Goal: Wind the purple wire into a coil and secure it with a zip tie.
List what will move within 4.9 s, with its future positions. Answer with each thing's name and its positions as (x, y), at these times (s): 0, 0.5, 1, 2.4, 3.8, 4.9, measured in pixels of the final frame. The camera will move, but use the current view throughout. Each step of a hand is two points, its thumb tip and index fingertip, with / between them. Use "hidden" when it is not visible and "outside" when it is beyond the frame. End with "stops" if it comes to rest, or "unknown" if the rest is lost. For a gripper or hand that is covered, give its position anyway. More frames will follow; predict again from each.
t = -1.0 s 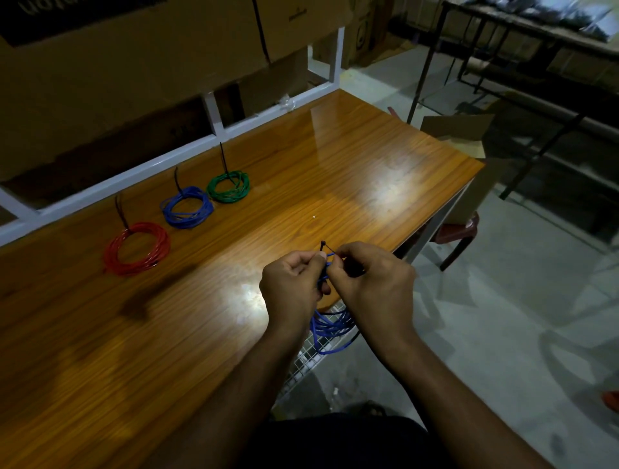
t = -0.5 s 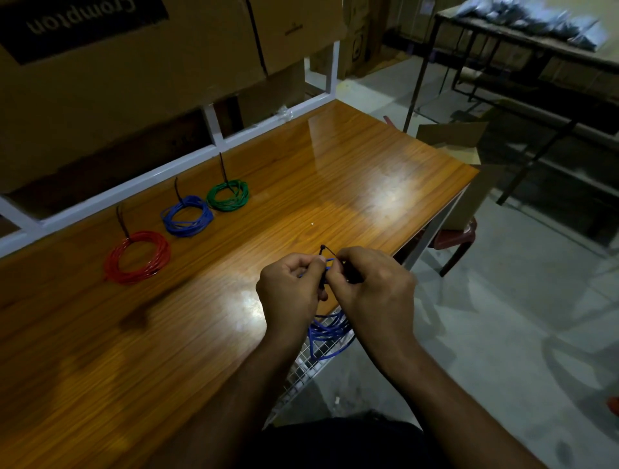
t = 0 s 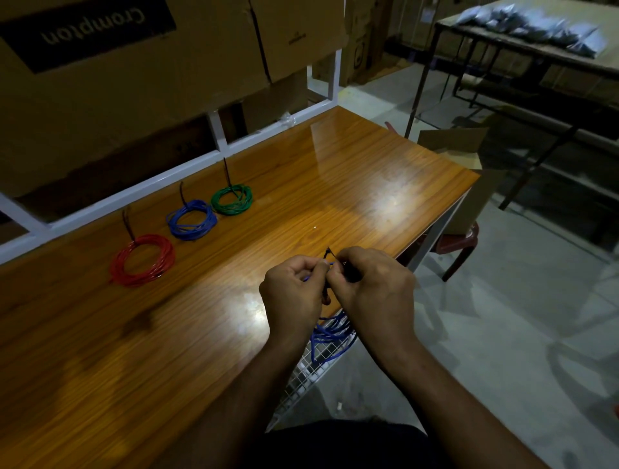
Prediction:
purple-blue wire coil: (332, 325) (330, 328) (331, 333) (336, 336) (321, 312) (307, 311)
black zip tie: (330, 254) (322, 256) (326, 261) (325, 267) (326, 269) (302, 265)
left hand: (325, 261)/(329, 265) (320, 258)/(324, 262) (323, 264)/(326, 266) (324, 269)/(327, 278) (308, 257)/(316, 244) (288, 262)/(301, 256)
right hand: (336, 261)/(338, 267) (336, 261)/(337, 268) (330, 267)/(335, 269) (341, 271)/(342, 275) (325, 250)/(330, 256) (302, 243)/(314, 254)

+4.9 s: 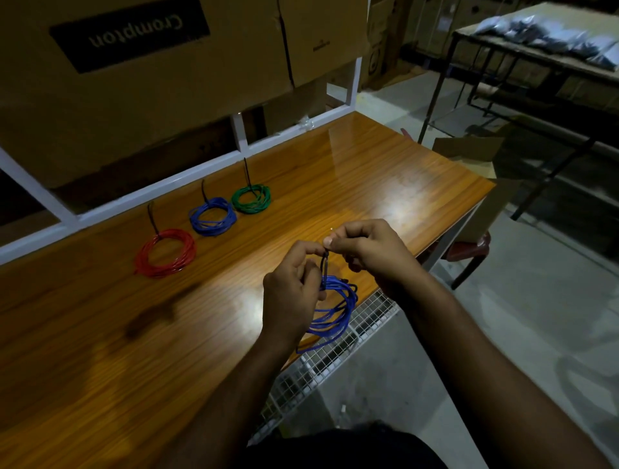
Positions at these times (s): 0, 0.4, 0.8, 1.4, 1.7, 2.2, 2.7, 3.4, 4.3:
purple-blue wire coil: (328, 308) (328, 302) (318, 300) (287, 298) (274, 279) (273, 251) (297, 190) (300, 162) (302, 197)
black zip tie: (324, 263) (323, 259) (317, 252) (261, 238) (267, 221) (275, 197) (287, 152) (287, 136) (277, 170)
left hand: (311, 260)/(324, 255) (306, 262)/(320, 266) (297, 254)/(309, 262) (259, 242)/(268, 242) (254, 255)/(258, 254) (260, 250)/(265, 242) (282, 188)/(287, 198) (278, 191)/(275, 186) (236, 261)/(215, 240)
right hand: (326, 242)/(336, 253) (322, 243)/(331, 251) (317, 230)/(318, 238) (285, 243)/(285, 248) (291, 239)/(281, 258) (293, 223)/(286, 225) (303, 179)/(299, 174) (292, 184)/(282, 164) (270, 238)/(269, 221)

